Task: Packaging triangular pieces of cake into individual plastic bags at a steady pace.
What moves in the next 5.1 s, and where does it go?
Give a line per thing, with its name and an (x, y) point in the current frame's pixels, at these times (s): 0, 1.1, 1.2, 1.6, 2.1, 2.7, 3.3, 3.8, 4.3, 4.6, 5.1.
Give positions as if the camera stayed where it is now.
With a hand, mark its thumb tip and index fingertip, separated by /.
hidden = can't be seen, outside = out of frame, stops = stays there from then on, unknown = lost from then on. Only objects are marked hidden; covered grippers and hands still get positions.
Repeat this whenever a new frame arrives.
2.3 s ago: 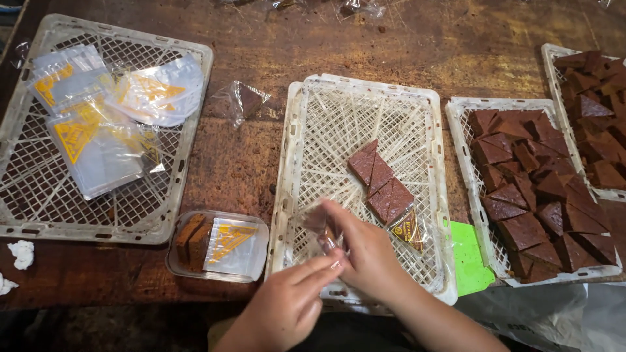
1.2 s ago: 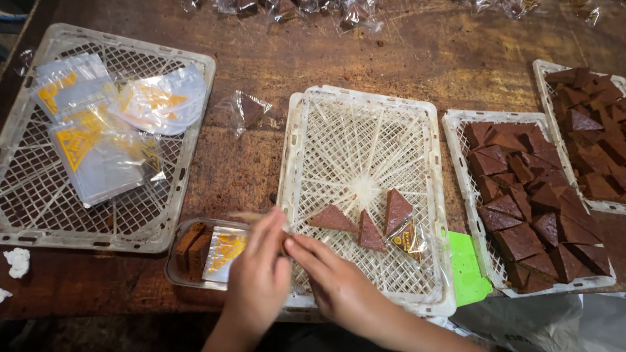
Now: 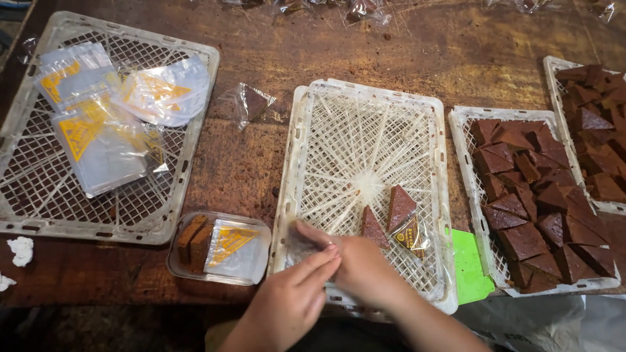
white plastic tray of cake triangles: (534, 199) (534, 199) (534, 199) (534, 199) (534, 199) (534, 199) (534, 199) (529, 203) (530, 203) (534, 201) (527, 179)
wrapped cake triangle with yellow label: (411, 237) (411, 237) (411, 237) (411, 237) (411, 237) (421, 249) hidden hidden hidden hidden hidden
brown cake triangle: (373, 228) (342, 229) (368, 95) hidden hidden hidden hidden hidden hidden hidden hidden
brown cake triangle: (400, 206) (400, 206) (400, 206) (389, 207) (325, 227) hidden hidden hidden hidden hidden hidden
clear plastic bag with yellow label: (235, 247) (337, 227) (367, 88) hidden hidden hidden hidden hidden hidden hidden hidden
clear plastic bag with yellow label: hidden (234, 249) (234, 249) (235, 248) (322, 240) hidden hidden hidden hidden hidden hidden
left hand: (324, 287)/(339, 259) (288, 275)/(304, 258) (269, 269)/(274, 262) (260, 271)/(268, 265) (324, 301)/(349, 280) (316, 281)/(327, 278) (316, 284)/(323, 279) (331, 311)/(318, 293) (335, 308)/(333, 289) (325, 323)/(329, 297) (336, 310)/(355, 279)
right hand: (313, 259)/(296, 224) (359, 227)/(337, 212) (404, 183)/(434, 136) (384, 218)/(380, 205) (330, 252)/(331, 229) (434, 269)/(431, 284) (582, 256)/(615, 249) (529, 302)/(527, 301) (522, 296)/(523, 297) (551, 300)/(556, 297) (523, 248)/(529, 266)

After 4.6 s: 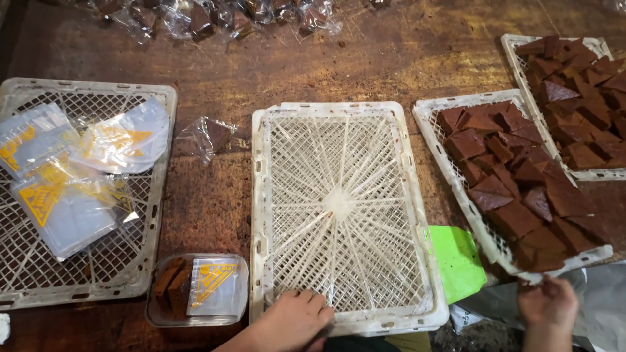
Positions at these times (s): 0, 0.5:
white plastic tray of cake triangles: (512, 184) (495, 167)
left hand: (321, 343)/(322, 315) (328, 328)/(343, 294)
right hand: (547, 279)/(552, 275) (507, 234)/(516, 251)

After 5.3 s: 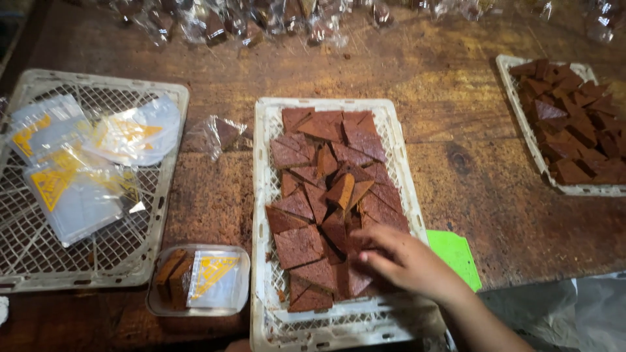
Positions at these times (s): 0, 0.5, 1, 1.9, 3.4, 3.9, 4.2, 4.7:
brown cake triangle: (339, 192) (351, 171) (380, 200) (391, 212) hidden hidden hidden hidden
brown cake triangle: hidden (338, 231) (338, 231) (338, 231) (339, 236) (368, 220) (343, 246) (331, 232)
clear plastic bag with yellow label: (215, 279) (215, 279) (215, 279) (215, 272) (222, 267) (221, 265) (215, 273) (323, 230)
right hand: (362, 256)/(350, 237) (358, 186)/(357, 179) (390, 205)/(393, 197) (405, 220)/(405, 211) (353, 237)/(329, 217) (362, 237)/(363, 210) (344, 263)/(346, 239) (357, 244)/(345, 212)

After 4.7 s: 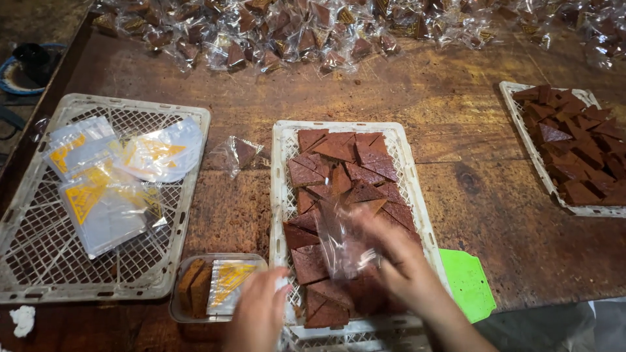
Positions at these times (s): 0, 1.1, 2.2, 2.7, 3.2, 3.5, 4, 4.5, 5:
brown cake triangle: (299, 236) (310, 257) (291, 73) stops
brown cake triangle: hidden hidden hidden hidden hidden hidden hidden (355, 247) (356, 221)
clear plastic bag with yellow label: (233, 286) (237, 279) (283, 68) hidden hidden hidden hidden hidden hidden
clear plastic bag with yellow label: hidden hidden (236, 282) (236, 281) (311, 261) hidden hidden hidden hidden
left hand: (292, 296)/(288, 279) (250, 295)/(255, 295) (266, 300)/(263, 299) (286, 287)/(297, 255) (319, 316)/(338, 290) (263, 301)/(265, 303) (246, 310)/(253, 297) (255, 303)/(262, 292) (257, 303)/(261, 285)
right hand: (371, 258)/(360, 226) (316, 267)/(316, 244) (321, 267)/(331, 254) (332, 273)/(324, 256) (320, 281)/(328, 258) (311, 229)/(305, 206) (316, 238)/(317, 219) (374, 241)/(367, 230) (373, 234)/(368, 223)

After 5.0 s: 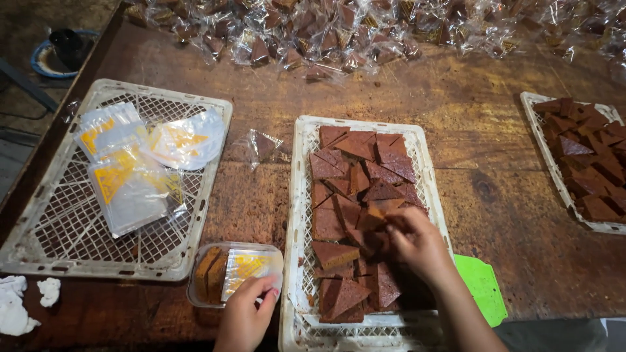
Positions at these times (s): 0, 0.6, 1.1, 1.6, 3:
brown cake triangle: (375, 219) (354, 275) hidden hidden hidden
brown cake triangle: hidden hidden (368, 243) (328, 285) hidden
clear plastic bag with yellow label: (249, 272) (355, 279) hidden hidden hidden
clear plastic bag with yellow label: hidden (247, 276) (250, 270) (322, 278) hidden
left hand: (272, 294)/(276, 277) (308, 295)/(318, 284) (265, 291)/(272, 287) (299, 305)/(318, 270) (267, 286)/(262, 284)
right hand: (390, 233)/(387, 222) (371, 261)/(345, 235) (381, 246)/(374, 226) (327, 300)/(321, 269) (377, 231)/(385, 205)

